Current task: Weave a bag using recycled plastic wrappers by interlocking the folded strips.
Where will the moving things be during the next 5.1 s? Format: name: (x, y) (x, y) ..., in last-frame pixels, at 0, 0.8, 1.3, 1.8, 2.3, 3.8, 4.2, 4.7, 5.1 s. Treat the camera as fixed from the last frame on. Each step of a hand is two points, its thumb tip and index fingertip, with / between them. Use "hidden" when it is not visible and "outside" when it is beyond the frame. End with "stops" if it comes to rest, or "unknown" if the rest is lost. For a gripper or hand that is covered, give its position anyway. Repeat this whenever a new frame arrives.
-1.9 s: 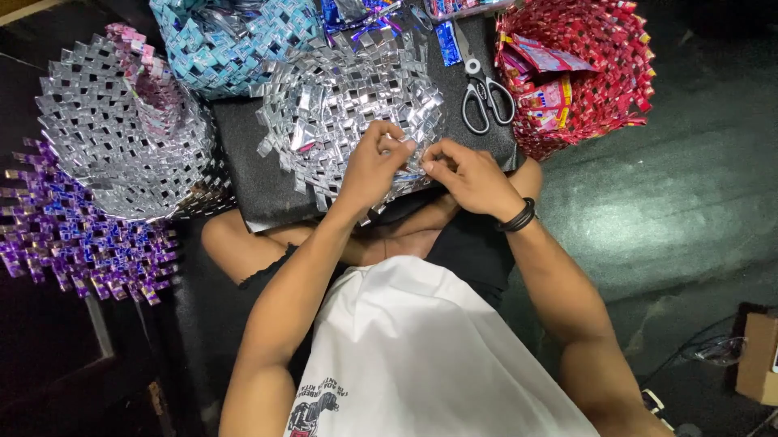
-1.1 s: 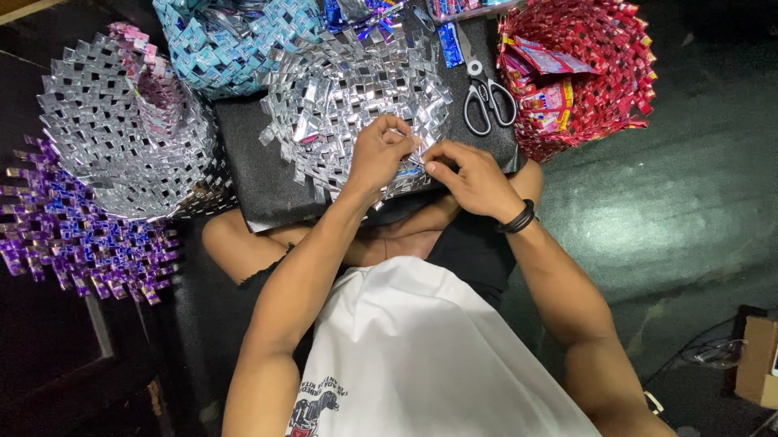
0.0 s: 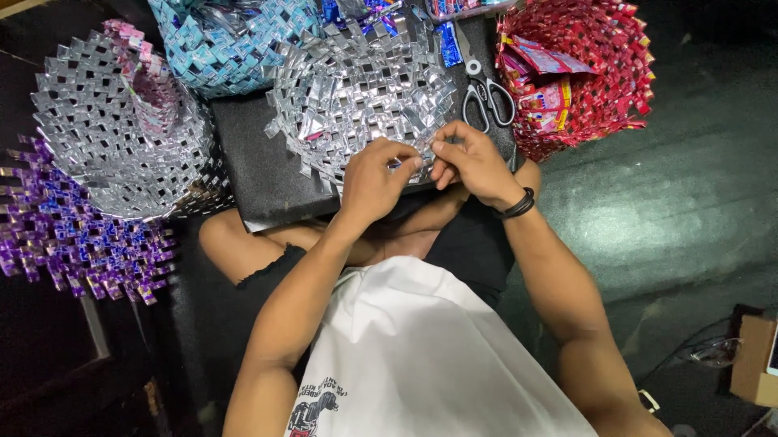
right hand: (435, 145)/(432, 141) (430, 144)/(428, 138) (428, 148)/(429, 149) (426, 153)/(425, 150) (431, 154)/(427, 146) (424, 156)/(422, 152) stops

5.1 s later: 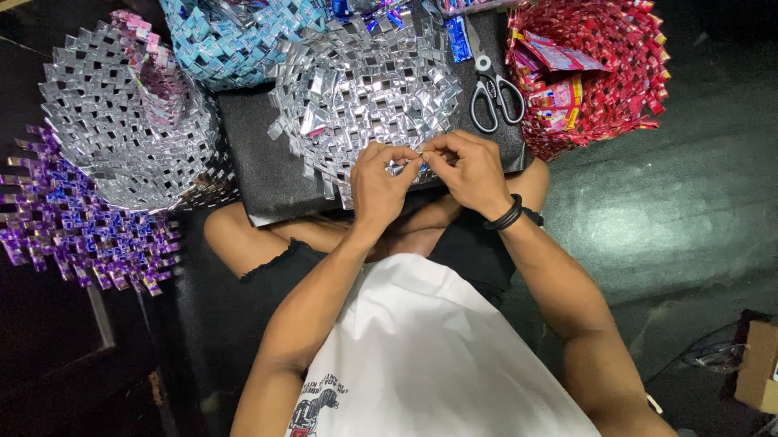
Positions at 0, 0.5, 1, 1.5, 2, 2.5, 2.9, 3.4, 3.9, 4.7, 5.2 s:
left hand: (420, 163)/(414, 159) (421, 163)/(415, 159) (420, 162)/(414, 156) (419, 163)/(414, 157) (421, 165)/(414, 160) (421, 166)/(414, 162) (417, 162)/(410, 154) (422, 167)/(412, 160) (411, 177)/(406, 177) (409, 173)/(402, 164) (410, 172)/(402, 165)
right hand: (428, 154)/(427, 151) (428, 154)/(427, 151) (429, 154)/(427, 152) (428, 155)/(426, 152) (429, 154)/(428, 152) (427, 155)/(428, 153) (429, 160)/(423, 146) (424, 162)/(419, 156) (426, 159)/(424, 159) (422, 160)/(409, 159) (422, 159)/(411, 159)

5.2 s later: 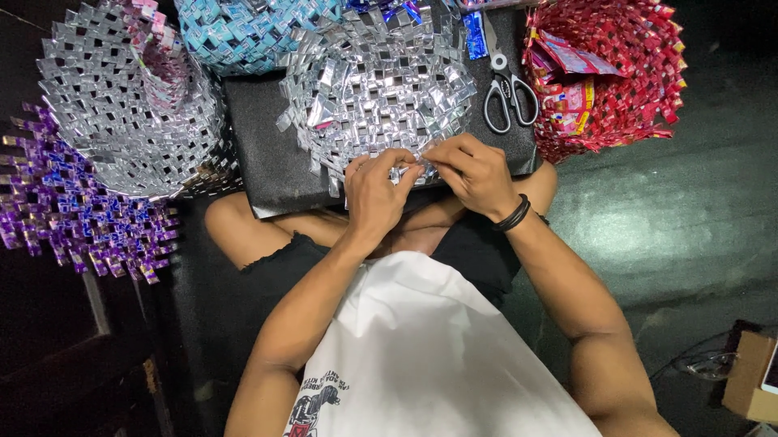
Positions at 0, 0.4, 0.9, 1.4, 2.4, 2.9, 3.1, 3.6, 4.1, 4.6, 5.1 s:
unfinished silver woven wrapper bag: (377, 100) (378, 99) (378, 101) (379, 100) (380, 102) (380, 101) (380, 102) (376, 105) (370, 110) stops
right hand: (434, 157)/(422, 156) (430, 157)/(421, 156) (430, 157)/(421, 154) (430, 157)/(423, 154) (431, 158)/(427, 158) (428, 160)/(424, 157) (430, 158)/(424, 156) (440, 156)/(438, 145) (434, 158)/(432, 153) (438, 154)/(435, 145) (440, 154)/(443, 148)

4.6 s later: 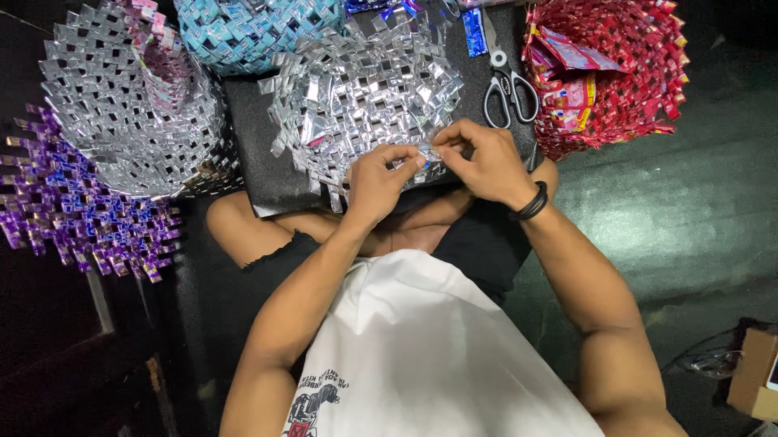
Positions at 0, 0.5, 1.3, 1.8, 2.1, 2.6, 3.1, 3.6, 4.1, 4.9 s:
left hand: (422, 158)/(417, 152) (424, 155)/(421, 148) (424, 155)/(420, 153) (428, 153)/(422, 152) (415, 150)/(420, 145) (418, 152)/(415, 146) (417, 153)/(418, 145) (410, 154)/(411, 145) (399, 163)/(403, 164) (412, 151)/(399, 154)
right hand: (439, 152)/(436, 143) (441, 151)/(445, 146) (433, 150)/(434, 141) (436, 148)/(441, 151) (436, 147)/(438, 152) (443, 150)/(433, 144) (437, 144)/(434, 147) (433, 148)/(434, 148) (427, 150)/(430, 148) (417, 149)/(411, 153)

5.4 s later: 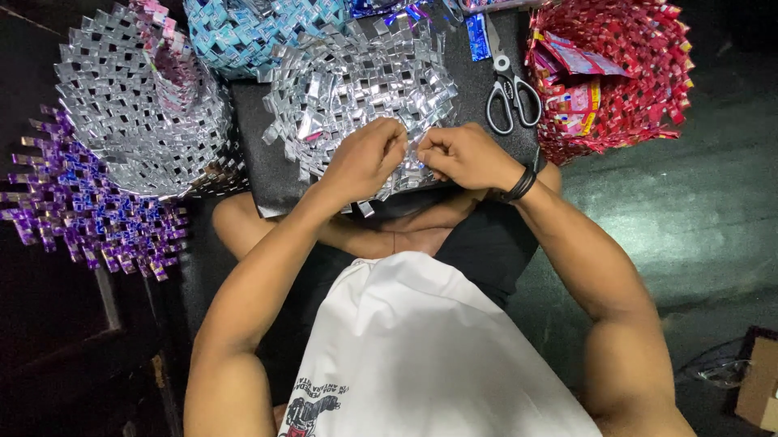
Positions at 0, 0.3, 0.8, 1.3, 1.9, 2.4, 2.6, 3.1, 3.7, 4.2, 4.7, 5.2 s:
left hand: (405, 144)/(400, 151) (413, 153)/(408, 159) (409, 146)/(407, 154) (403, 140)/(404, 150) (420, 174)/(403, 152) (403, 148)/(402, 142) (397, 147)/(393, 147) (390, 151)/(384, 149) (406, 154)/(401, 151) (406, 156)/(401, 150) (392, 145)/(395, 141) (407, 153)/(399, 146)
right hand: (423, 156)/(422, 161) (423, 154)/(420, 158) (431, 146)/(422, 142) (425, 150)/(420, 145) (418, 145)/(418, 152) (419, 145)/(421, 151) (417, 145)/(421, 150) (415, 151)/(422, 153) (415, 151)/(420, 153) (415, 147)/(419, 148) stops

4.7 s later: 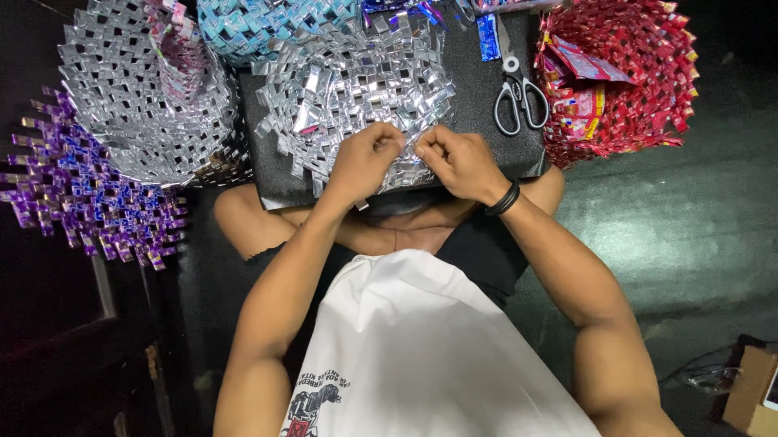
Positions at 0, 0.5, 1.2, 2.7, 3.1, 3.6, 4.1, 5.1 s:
unfinished silver woven wrapper bag: (355, 107) (354, 106) (352, 111) (340, 111) stops
left hand: (399, 145)/(402, 141) (413, 153)/(406, 146) (402, 157)/(400, 154) (397, 153)/(392, 145) (397, 153)/(392, 145) (399, 154)/(391, 147) (398, 153)/(381, 160) (380, 140)/(381, 132)
right hand: (422, 150)/(425, 152) (422, 145)/(423, 148) (408, 138)/(421, 138) (407, 142)/(414, 145) (406, 144)/(415, 147) (404, 148)/(418, 151) (409, 141)/(420, 146) (398, 132)/(406, 131)

